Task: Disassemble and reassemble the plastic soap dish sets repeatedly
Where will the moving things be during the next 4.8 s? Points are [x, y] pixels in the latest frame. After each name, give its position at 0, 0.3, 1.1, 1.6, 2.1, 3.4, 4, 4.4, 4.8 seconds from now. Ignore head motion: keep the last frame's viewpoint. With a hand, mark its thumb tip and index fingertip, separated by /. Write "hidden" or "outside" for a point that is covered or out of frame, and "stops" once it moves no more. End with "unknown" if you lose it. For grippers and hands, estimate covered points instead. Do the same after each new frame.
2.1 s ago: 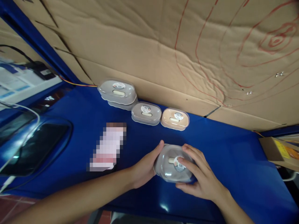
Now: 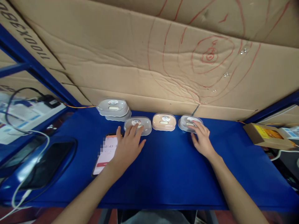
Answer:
clear soap dish lid with sticker: [138, 124] [154, 153] [144, 132] [138, 121] stops
gray slotted soap dish insert: [138, 128] [155, 156] [152, 161] [156, 160] [150, 161] [149, 148] [139, 137] stops
cream soap dish base: hidden hidden [153, 160] [155, 160] [154, 164] [153, 192] [153, 164] [147, 158] [137, 159]
left hand: [143, 137]/[145, 127] [158, 167]/[160, 154] [148, 140]/[149, 127] [158, 168]/[158, 147] [152, 152]/[152, 149] [152, 158]/[152, 144] [157, 173]/[158, 148] [149, 168]/[154, 145] [157, 141]/[159, 127]
right hand: [193, 134]/[188, 127] [171, 156]/[168, 145] [165, 172]/[158, 160] [163, 174]/[158, 155] [171, 164]/[164, 163] [162, 202]/[163, 187] [161, 171]/[157, 170] [165, 132]/[163, 119] [167, 135]/[164, 119]

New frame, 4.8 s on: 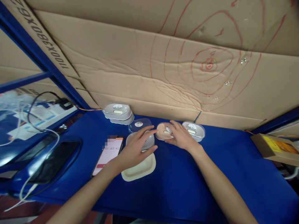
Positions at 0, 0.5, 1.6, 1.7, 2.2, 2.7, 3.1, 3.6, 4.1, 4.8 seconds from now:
clear soap dish lid with sticker: [194, 129] [194, 129] [194, 129] [194, 129] [194, 129] [194, 129] [189, 128] [176, 136] [178, 127] [186, 127]
gray slotted soap dish insert: [194, 133] [194, 133] [194, 133] [194, 133] [194, 133] [194, 133] [188, 132] [171, 140] [164, 152] [166, 155]
cream soap dish base: [192, 132] [192, 132] [192, 132] [192, 132] [192, 132] hidden hidden hidden [168, 153] [169, 157]
clear soap dish lid with sticker: [166, 129] [157, 132] [163, 123] stops
peach slotted soap dish insert: [165, 133] [152, 137] [154, 142] [157, 145] [165, 138] stops
cream soap dish base: [167, 133] [158, 142] [159, 145] [161, 147] [173, 175] [171, 169] [168, 161] [167, 151] stops
left hand: [155, 146]/[158, 132] [154, 145]/[148, 128] [156, 151]/[153, 133] [157, 154]/[155, 134] [166, 196]/[171, 163] [166, 185]/[171, 163] [162, 168]/[165, 161] [163, 173]/[152, 134] [160, 163]/[157, 139] [161, 168]/[159, 140]
right hand: [167, 141]/[165, 124] [158, 146]/[157, 124] [156, 160]/[151, 132] [160, 159]/[154, 133] [171, 149]/[162, 133] [174, 140]/[169, 123] [189, 140]/[185, 121] [174, 155]/[169, 125] [173, 139]/[171, 117] [182, 135]/[181, 120]

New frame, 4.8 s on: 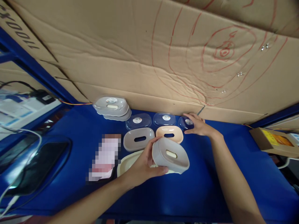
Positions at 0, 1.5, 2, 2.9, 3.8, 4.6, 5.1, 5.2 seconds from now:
gray slotted soap dish insert: [171, 156] [197, 142] stops
cream soap dish base: [171, 155] [182, 171] [180, 167] [200, 169] [199, 163] [190, 189] stops
cream soap dish base: [131, 165] [131, 165] [131, 165] [131, 165] [131, 165] [140, 171] [141, 190] [141, 190]
cream soap dish base: [172, 151] [172, 151] [172, 151] [172, 157] [174, 155] [160, 169] stops
left hand: [169, 172]/[162, 139] [175, 194]/[174, 151] [175, 193]/[173, 151] [170, 173]/[173, 171] [170, 173]/[174, 171] [133, 188]/[136, 186] [126, 222]/[116, 214] [104, 223]/[103, 191]
right hand: [185, 131]/[183, 115] [193, 150]/[195, 134] [192, 156]/[191, 135] [198, 183]/[195, 160] [190, 179]/[187, 167] [168, 192]/[161, 184] [144, 216]/[137, 177] [144, 219]/[136, 180]

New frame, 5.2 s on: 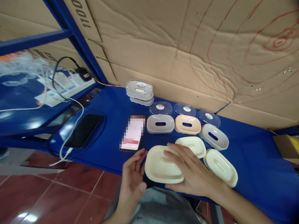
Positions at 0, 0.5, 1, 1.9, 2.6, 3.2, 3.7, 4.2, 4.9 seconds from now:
clear soap dish lid with sticker: [161, 108] [161, 108] [161, 108] [161, 108] [161, 108] [159, 120] [175, 166] [183, 170] [188, 187]
gray slotted soap dish insert: [161, 124] [160, 124] [162, 139] [155, 155] [159, 162] [162, 165] [172, 168] [181, 172] [182, 177]
cream soap dish base: [164, 164] [156, 164] [158, 163] [156, 154] [159, 161] [162, 163] [171, 164] [178, 168] [185, 175]
left hand: [142, 177]/[138, 156] [139, 157]/[153, 152] [143, 155]/[156, 150] [139, 152]/[153, 147] [142, 155]/[153, 151] [146, 155]/[158, 151] [156, 153]/[171, 154] [163, 155]/[180, 157] [182, 198]/[182, 161]
right hand: [166, 185]/[163, 154] [162, 138]/[158, 130] [171, 153]/[164, 148] [161, 174]/[156, 166] [163, 127]/[156, 123] [161, 129]/[158, 113] [184, 186]/[174, 160] [188, 187]/[183, 166] [209, 207]/[200, 164]

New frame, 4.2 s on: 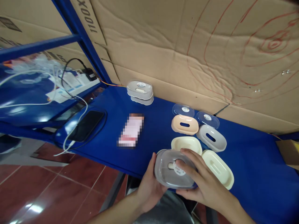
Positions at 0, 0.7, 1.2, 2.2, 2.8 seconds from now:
clear soap dish lid with sticker: [177, 168] [178, 183] [185, 180] [187, 179] [183, 177]
gray slotted soap dish insert: [174, 170] [173, 175] [182, 171] [185, 172] [183, 169]
cream soap dish base: [172, 166] [176, 173] hidden hidden [184, 171]
left hand: [157, 152]/[174, 155] [169, 192]/[175, 159] [178, 202]/[167, 156] [180, 197]/[175, 160] [176, 180]/[174, 153]
right hand: [180, 185]/[175, 163] [196, 204]/[192, 162] [195, 183]/[202, 158] [203, 176]/[195, 163] [195, 179]/[195, 174]

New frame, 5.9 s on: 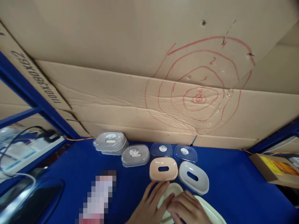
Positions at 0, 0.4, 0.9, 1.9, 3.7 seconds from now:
cream soap dish base: [170, 199] [167, 203] [167, 204] [158, 219] hidden
left hand: [163, 208]/[173, 195] outside/[169, 193] outside/[166, 194] [150, 189]/[163, 197] unknown

